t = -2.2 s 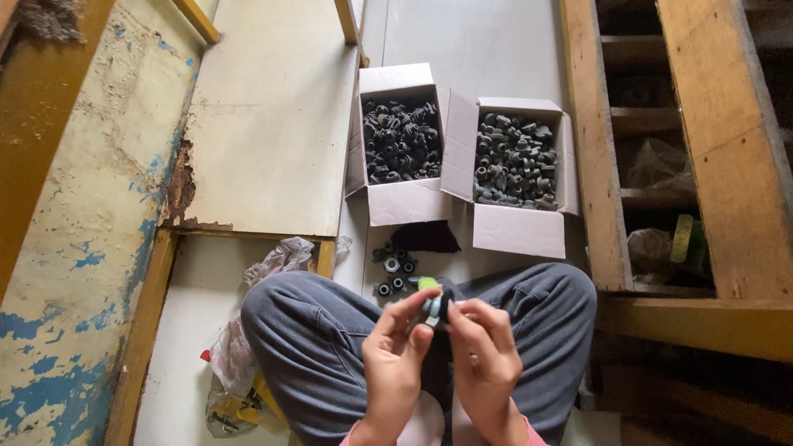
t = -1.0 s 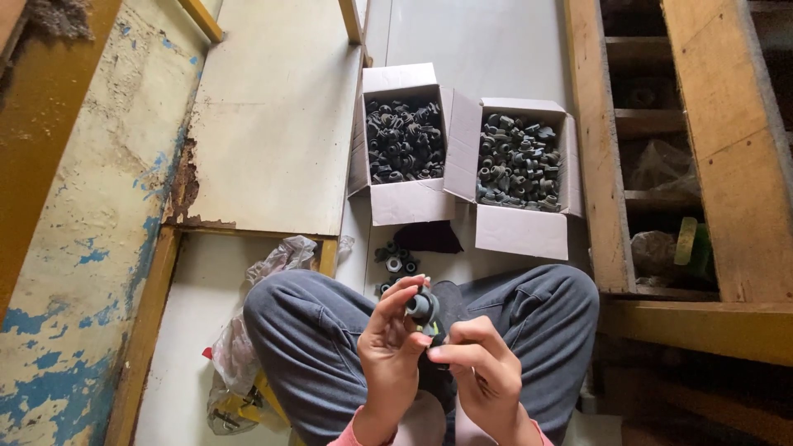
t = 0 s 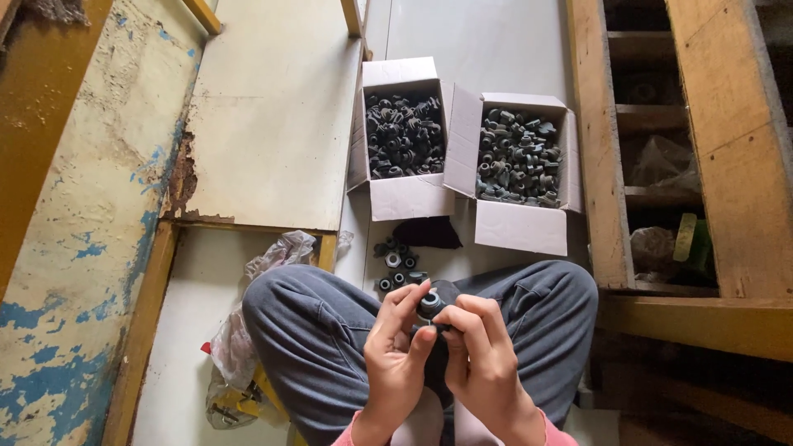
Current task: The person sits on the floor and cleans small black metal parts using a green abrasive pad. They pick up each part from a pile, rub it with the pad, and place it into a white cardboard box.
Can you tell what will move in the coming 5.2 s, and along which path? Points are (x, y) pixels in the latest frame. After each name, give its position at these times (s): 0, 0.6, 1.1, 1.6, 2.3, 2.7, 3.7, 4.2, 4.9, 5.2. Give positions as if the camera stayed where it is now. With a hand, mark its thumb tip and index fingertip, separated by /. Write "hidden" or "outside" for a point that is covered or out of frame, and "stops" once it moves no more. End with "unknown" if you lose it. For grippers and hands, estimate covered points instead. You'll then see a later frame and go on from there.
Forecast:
small grey metal flanged part: (430, 306) (435, 315) (432, 310) (445, 308) (438, 319) (436, 324) (444, 319) (441, 319) (424, 312) (422, 309)
green and dark grey cleaning pad: (446, 310) (449, 311) (447, 317) (463, 321) (441, 300) (438, 307) (437, 310) (435, 308) (426, 318) (419, 309)
left hand: (429, 332)/(427, 288) (418, 333)/(429, 301) (418, 339)/(425, 324) (420, 335)/(435, 318) (445, 338)/(438, 305) (433, 338)/(437, 318) (453, 343)/(440, 308) (455, 342)/(441, 305) (432, 334)/(413, 313) (429, 329)/(418, 303)
right hand: (455, 327)/(443, 317) (473, 319)/(457, 319) (458, 335)/(451, 324) (473, 320)/(468, 309) (459, 317)/(459, 305) (463, 338)/(458, 327) (467, 338)/(466, 324) (469, 329)/(460, 318) (446, 326)/(442, 314) (449, 323)/(434, 321)

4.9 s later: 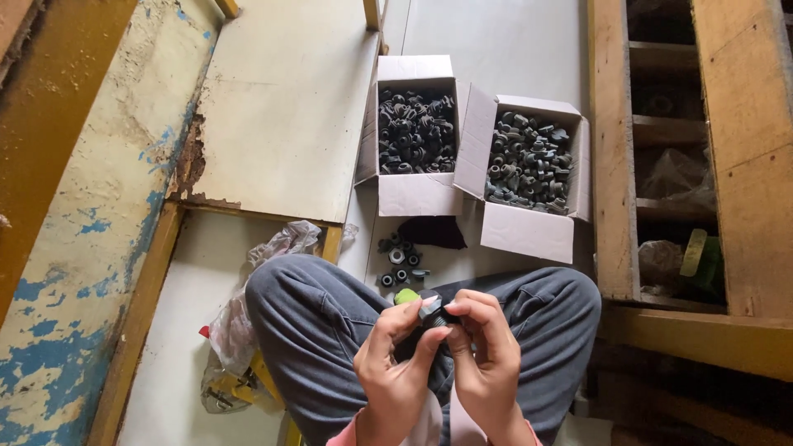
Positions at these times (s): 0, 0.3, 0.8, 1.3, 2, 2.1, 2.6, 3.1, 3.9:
small grey metal flanged part: (432, 310) (432, 307) (439, 314) (435, 328) (428, 300) (432, 299) (428, 291) (426, 299) (438, 310)
green and dark grey cleaning pad: (434, 316) (428, 307) (438, 304) (447, 295) (437, 293) (438, 294) (459, 308) (425, 281) (448, 301)
left hand: (440, 332)/(421, 310) (437, 327)/(427, 300) (432, 333)/(430, 313) (422, 322)/(431, 311) (417, 292)/(432, 283) (431, 309)/(432, 280) (413, 296)/(425, 275) (415, 309)/(427, 287) (426, 334)/(433, 321)
right hand: (453, 325)/(450, 313) (458, 323)/(443, 320) (466, 334)/(451, 337) (475, 301)/(459, 302) (454, 310)/(444, 287) (455, 307)/(444, 287) (485, 312)/(483, 300) (444, 335)/(428, 329) (450, 324)/(455, 313)

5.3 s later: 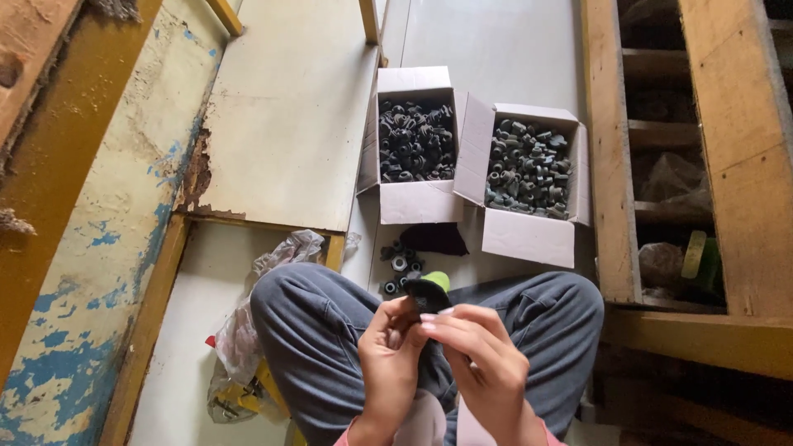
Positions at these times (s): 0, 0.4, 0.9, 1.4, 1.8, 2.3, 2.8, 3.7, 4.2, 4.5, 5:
small grey metal flanged part: (421, 307) (426, 313) (449, 326) (449, 339) (437, 333) (443, 323) stops
green and dark grey cleaning pad: (430, 292) (439, 313) (472, 314) (475, 336) (456, 339) (458, 343) (459, 340) (471, 333) (462, 323) (466, 335) (461, 330)
left hand: (430, 324)/(419, 303) (431, 334)/(424, 308) (444, 338)/(448, 309) (434, 344)/(451, 326) (425, 345)/(435, 326) (443, 329)/(436, 325) (439, 328)/(435, 329) (432, 340)/(451, 314) (441, 331)/(425, 326) (457, 348)/(445, 314) (449, 339)/(444, 312)
right hand: (445, 335)/(429, 329) (448, 326)/(441, 307) (469, 321)/(485, 317) (461, 343)/(469, 335) (464, 349)/(452, 336) (465, 339)/(452, 337) (471, 323)/(455, 325) (478, 318)/(471, 323) (468, 349)/(453, 346) (466, 326)/(470, 321) (472, 341)/(476, 339)

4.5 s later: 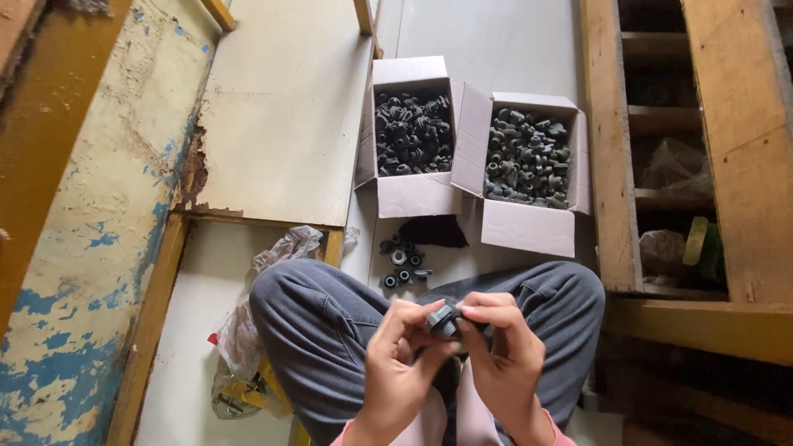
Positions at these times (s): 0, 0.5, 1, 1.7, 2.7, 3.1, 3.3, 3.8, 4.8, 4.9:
small grey metal flanged part: (442, 321) (442, 322) (452, 321) (440, 329) (455, 331) (447, 328) (451, 325) (449, 320) (445, 312) (437, 310)
green and dark grey cleaning pad: (463, 330) (458, 325) (465, 325) (457, 337) (465, 346) (471, 322) (477, 320) (482, 313) (478, 314) (468, 316)
left hand: (455, 343)/(443, 308) (446, 334)/(441, 307) (454, 338)/(452, 306) (438, 338)/(443, 311) (453, 349)/(435, 330) (452, 332)/(459, 315) (460, 341)/(437, 307) (462, 329)/(476, 296) (445, 332)/(429, 305) (434, 332)/(426, 310)
right hand: (463, 321)/(467, 316) (469, 336)/(474, 334) (483, 328)/(481, 333) (471, 338)/(476, 336) (486, 348)/(492, 346) (473, 335)/(481, 334) (483, 327)/(498, 329) (468, 342)/(463, 337) (480, 326)/(496, 325) (457, 339)/(458, 333)

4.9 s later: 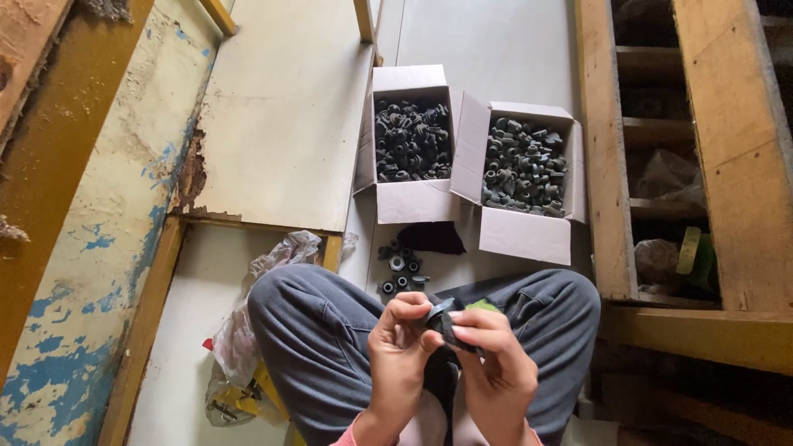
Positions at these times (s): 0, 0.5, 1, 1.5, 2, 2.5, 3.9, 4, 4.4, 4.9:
small grey metal flanged part: (437, 315) (450, 335) (435, 321) (439, 321) (442, 323) (450, 328) (408, 269) (397, 269) hidden hidden
green and dark grey cleaning pad: (468, 321) (470, 327) (453, 329) (452, 317) (464, 327) (465, 313) (448, 309) (448, 305) (456, 315) (491, 270)
left hand: (435, 336)/(427, 315) (467, 356)/(447, 315) (439, 347)/(435, 312) (450, 331)/(437, 308) (449, 343)/(442, 309) (456, 335)/(446, 311) (401, 273)/(401, 263) (401, 272)/(398, 260) (431, 286)/(436, 280) (484, 217)/(488, 211)
right hand: (457, 343)/(459, 337) (478, 337)/(483, 331) (450, 341)/(453, 334) (459, 326)/(457, 321) (480, 351)/(484, 346) (478, 303)/(475, 286) (420, 276)/(417, 272) (428, 271)/(423, 270) (446, 282)/(438, 279) (498, 271)/(501, 261)

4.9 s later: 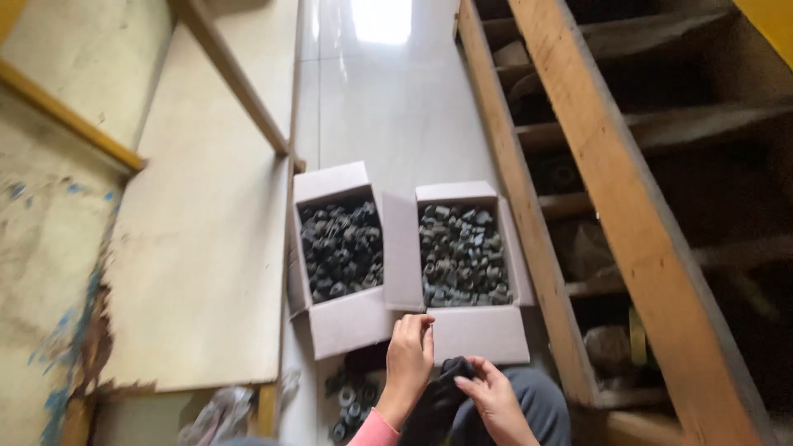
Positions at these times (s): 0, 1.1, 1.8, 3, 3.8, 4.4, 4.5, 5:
green and dark grey cleaning pad: (451, 377) (479, 380) outside outside outside outside outside outside
small grey metal flanged part: hidden (430, 377) outside outside outside outside outside outside
left hand: (427, 330)/(431, 322) (446, 389)/(433, 364) outside outside outside outside outside outside
right hand: (458, 378)/(461, 363) (483, 370)/(489, 364) outside outside outside outside outside outside

